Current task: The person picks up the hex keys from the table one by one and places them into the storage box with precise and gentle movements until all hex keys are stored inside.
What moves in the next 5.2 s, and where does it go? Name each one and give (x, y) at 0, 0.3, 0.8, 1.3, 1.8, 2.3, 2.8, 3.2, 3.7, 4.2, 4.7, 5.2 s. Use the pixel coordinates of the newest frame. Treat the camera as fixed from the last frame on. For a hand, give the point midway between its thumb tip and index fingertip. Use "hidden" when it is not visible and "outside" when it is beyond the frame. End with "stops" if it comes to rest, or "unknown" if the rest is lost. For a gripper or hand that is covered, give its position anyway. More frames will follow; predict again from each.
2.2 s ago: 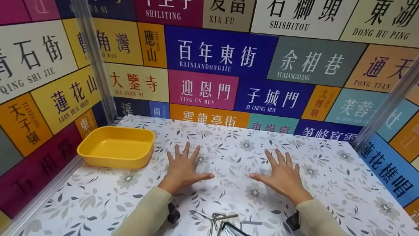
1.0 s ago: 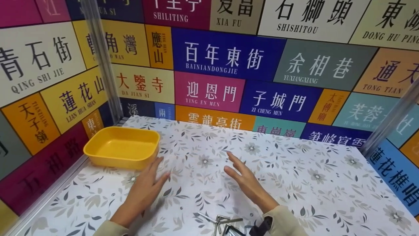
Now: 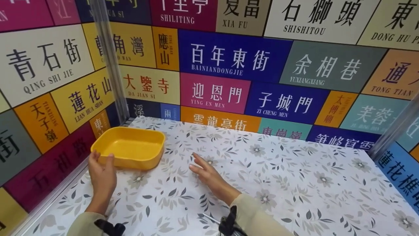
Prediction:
yellow plastic storage box: (128, 147) (128, 147) (128, 147) (129, 147) (132, 148) (135, 148) (140, 148) (155, 149) (176, 150) (201, 151) (222, 154) (241, 156)
left hand: (106, 149) (99, 148) (98, 148) (95, 148) (97, 147) (103, 146) (108, 147) (124, 147) (146, 146) (172, 147) (194, 147) (213, 149)
right hand: (196, 156) (187, 154) (181, 150) (172, 148) (168, 149) (170, 147) (175, 147) (190, 149) (210, 151) (236, 154) (258, 158) (279, 163)

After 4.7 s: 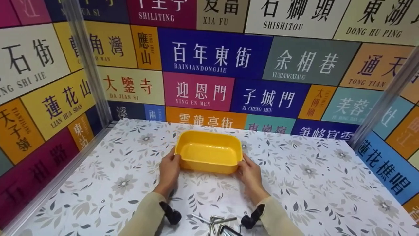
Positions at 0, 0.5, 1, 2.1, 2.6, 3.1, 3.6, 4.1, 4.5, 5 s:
yellow plastic storage box: (209, 152) (228, 153) (234, 154) (235, 158) stops
pile of metal hex keys: (223, 227) (223, 227) (223, 227) (223, 227) (223, 227) (223, 227) (223, 227) (223, 227) (223, 227) outside
left hand: (181, 147) (200, 148) (206, 149) (207, 152) (208, 154) (208, 155) (206, 159) (219, 183) (244, 225) outside
right hand: (245, 154) (266, 158) (273, 158) (276, 162) stops

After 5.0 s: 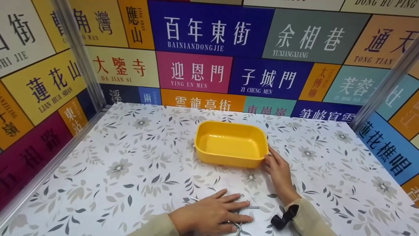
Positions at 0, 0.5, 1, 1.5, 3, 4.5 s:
pile of metal hex keys: (234, 222) (233, 205) (234, 186) (239, 179) (234, 176) (234, 176)
long silver hex key: (219, 228) (220, 227) (223, 207) (225, 198) (220, 184) (218, 183)
left hand: (249, 220) (252, 203) (251, 183) (249, 173) (225, 166) (213, 168)

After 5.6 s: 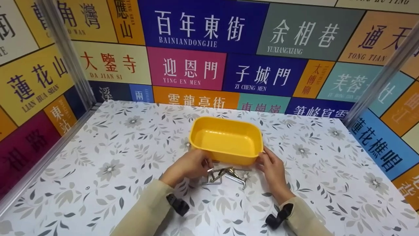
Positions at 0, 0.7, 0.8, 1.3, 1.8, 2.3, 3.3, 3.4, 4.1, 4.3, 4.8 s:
small silver hex key: (211, 170) (214, 134) (214, 131) (216, 129) (217, 132) (215, 134) (210, 138) stops
left hand: (212, 167) (218, 136) (218, 133) (220, 132) (221, 133) (219, 133) (220, 126) (220, 126) (205, 154) (209, 157) (210, 166)

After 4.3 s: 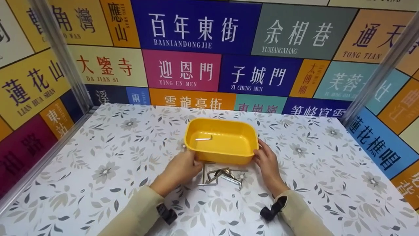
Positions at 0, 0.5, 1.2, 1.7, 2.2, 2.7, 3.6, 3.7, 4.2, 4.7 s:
long brass-toned hex key: (204, 173) (203, 169) (205, 165) (204, 165) (203, 167) (204, 165) (206, 141) (206, 137) (209, 123) (211, 124)
left hand: (205, 158) (206, 168) (202, 168) (201, 166) (201, 167) (202, 166) (205, 146) (205, 142) (212, 128) (215, 125)

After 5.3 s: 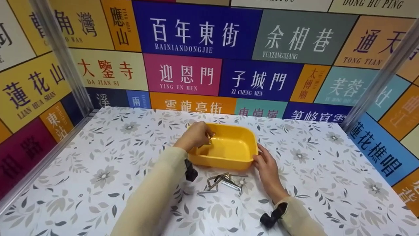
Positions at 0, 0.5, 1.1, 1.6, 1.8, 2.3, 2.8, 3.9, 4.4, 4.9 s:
long brass-toned hex key: (210, 135) (212, 143) (211, 146) (212, 146) (207, 147) stops
left hand: (215, 137) (217, 143) (215, 145) (214, 146) (215, 143) (214, 135) (223, 152) (215, 187) (211, 182) (213, 182)

